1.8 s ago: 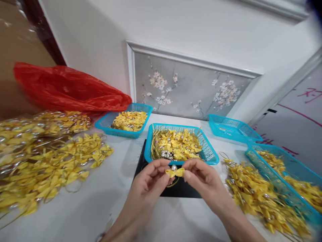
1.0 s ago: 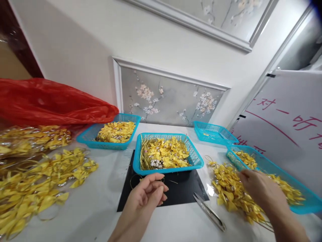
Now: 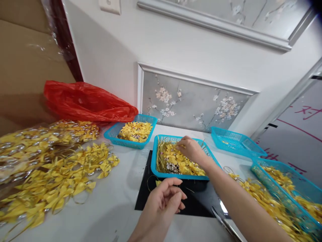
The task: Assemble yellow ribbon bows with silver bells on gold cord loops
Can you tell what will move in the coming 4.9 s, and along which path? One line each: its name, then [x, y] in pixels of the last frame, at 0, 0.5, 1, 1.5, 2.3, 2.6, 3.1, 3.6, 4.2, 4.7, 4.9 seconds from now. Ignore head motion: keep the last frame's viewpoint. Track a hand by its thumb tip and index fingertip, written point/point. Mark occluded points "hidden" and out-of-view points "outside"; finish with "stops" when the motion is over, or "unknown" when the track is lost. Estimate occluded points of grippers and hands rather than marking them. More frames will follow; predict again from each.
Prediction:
yellow ribbon bow with silver bell and gold loop: hidden [183, 146] [191, 149] [191, 170] [189, 191] [191, 188] [190, 192] [192, 190] [190, 190] [188, 189] [187, 191]
left hand: [184, 191]/[184, 184] [183, 191]/[184, 185] [182, 188]/[182, 183] [187, 189]/[184, 195] [192, 195]/[188, 183] [186, 187]/[190, 182] [183, 193]/[193, 191] [177, 180]/[181, 182] [183, 184]/[184, 186] [183, 186]/[181, 179] [184, 187]/[183, 188]
right hand: [176, 147]/[176, 143] [184, 142]/[185, 144] [191, 145]/[193, 154] [196, 156]/[190, 162] [193, 189]/[190, 196] [195, 179]/[193, 193] [196, 184]/[196, 197] [198, 182]/[202, 198] [197, 184]/[198, 194] [195, 186]/[196, 197] [193, 189]/[193, 199]

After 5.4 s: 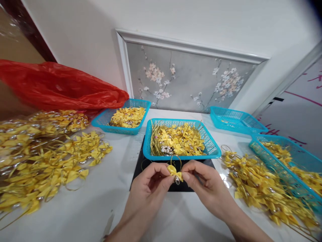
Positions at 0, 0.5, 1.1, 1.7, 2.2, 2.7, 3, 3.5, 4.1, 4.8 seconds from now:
left hand: [173, 175]/[171, 178] [174, 175]/[175, 180] [171, 176]/[179, 178] [176, 175]/[179, 176] [174, 181]/[179, 182] [175, 184]/[181, 187] stops

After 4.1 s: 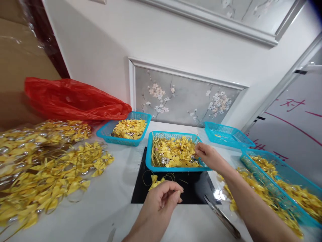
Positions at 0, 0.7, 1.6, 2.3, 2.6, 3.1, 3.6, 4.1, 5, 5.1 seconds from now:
yellow ribbon bow with silver bell and gold loop: hidden hidden [188, 146] [197, 144] [195, 150] [183, 189] [184, 194] [184, 190] [182, 180] [181, 181]
left hand: [180, 191]/[185, 193] [181, 191]/[185, 195] [179, 191]/[184, 195] [182, 193]/[186, 197] [179, 190]/[183, 188] [180, 184]/[185, 185] [181, 184]/[184, 192] [183, 187]/[184, 191] [180, 181]/[179, 182] [180, 183]/[179, 184]
right hand: [191, 149]/[192, 150] [192, 141]/[190, 144] [190, 144]/[185, 145] [200, 139]/[197, 139] [196, 144]/[192, 144] [183, 168]/[179, 167] [183, 182]/[186, 190] [182, 181]/[184, 186] [188, 175]/[188, 180] [187, 177]/[186, 182]

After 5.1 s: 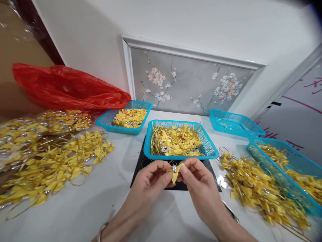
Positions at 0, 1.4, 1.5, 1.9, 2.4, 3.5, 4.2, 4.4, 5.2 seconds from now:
yellow ribbon bow with silver bell and gold loop: [176, 171] [174, 173] [175, 173] [175, 175] [169, 174] [174, 174] [175, 179] [177, 178] [177, 174]
left hand: [174, 172]/[173, 174] [171, 167]/[171, 171] [170, 166]/[170, 171] [173, 169]/[175, 178] [170, 170]/[168, 178] [172, 167]/[166, 177] [176, 179]/[174, 187] [177, 178]/[171, 186] [182, 179]/[177, 189]
right hand: [181, 166]/[181, 171] [179, 168]/[180, 180] [179, 165]/[181, 180] [176, 172]/[180, 183] [173, 177]/[175, 187] [179, 166]/[183, 175] [175, 171]/[178, 183] [179, 169]/[179, 180] [180, 167]/[179, 177]

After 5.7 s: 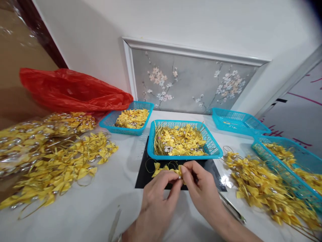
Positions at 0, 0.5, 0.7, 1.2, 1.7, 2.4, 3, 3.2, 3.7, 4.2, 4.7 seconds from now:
yellow ribbon bow with silver bell and gold loop: [178, 173] [185, 181] [184, 180] [183, 177] [184, 184] [180, 178] [183, 181] [186, 186] [188, 192] [187, 192] [191, 191]
left hand: [180, 180]/[183, 182] [183, 171]/[181, 174] [181, 170]/[176, 173] [183, 177]/[179, 176] [175, 168]/[176, 170] [174, 164]/[174, 168] [173, 181]/[178, 177] [166, 189]/[181, 190] [174, 199]/[187, 198] [168, 197]/[179, 205] [180, 201]/[196, 206]
right hand: [181, 167]/[182, 178] [181, 166]/[184, 178] [181, 166]/[184, 178] [183, 165]/[185, 177] [179, 169]/[183, 179] [182, 168]/[188, 178] [189, 180]/[190, 183] [199, 184]/[193, 193] [203, 196]/[193, 200] [202, 193]/[194, 199] [198, 191]/[196, 187]

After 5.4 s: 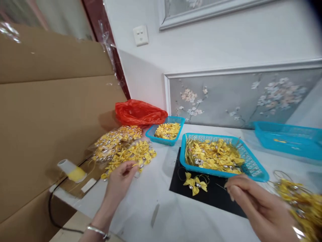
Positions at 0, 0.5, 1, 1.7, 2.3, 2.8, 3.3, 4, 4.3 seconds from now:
yellow ribbon bow with silver bell and gold loop: hidden hidden hidden hidden [227, 150] [225, 166] [217, 177] [211, 178] [213, 177]
left hand: [139, 166]/[138, 166] [142, 155]/[145, 156] unknown
right hand: [229, 189]/[228, 193] [236, 179]/[234, 188] [244, 159]/[237, 164] [204, 156]/[204, 152] [227, 152]/[225, 152] [227, 155]/[231, 167] [226, 173]/[224, 178] [225, 178]/[227, 182] [218, 186]/[215, 179]

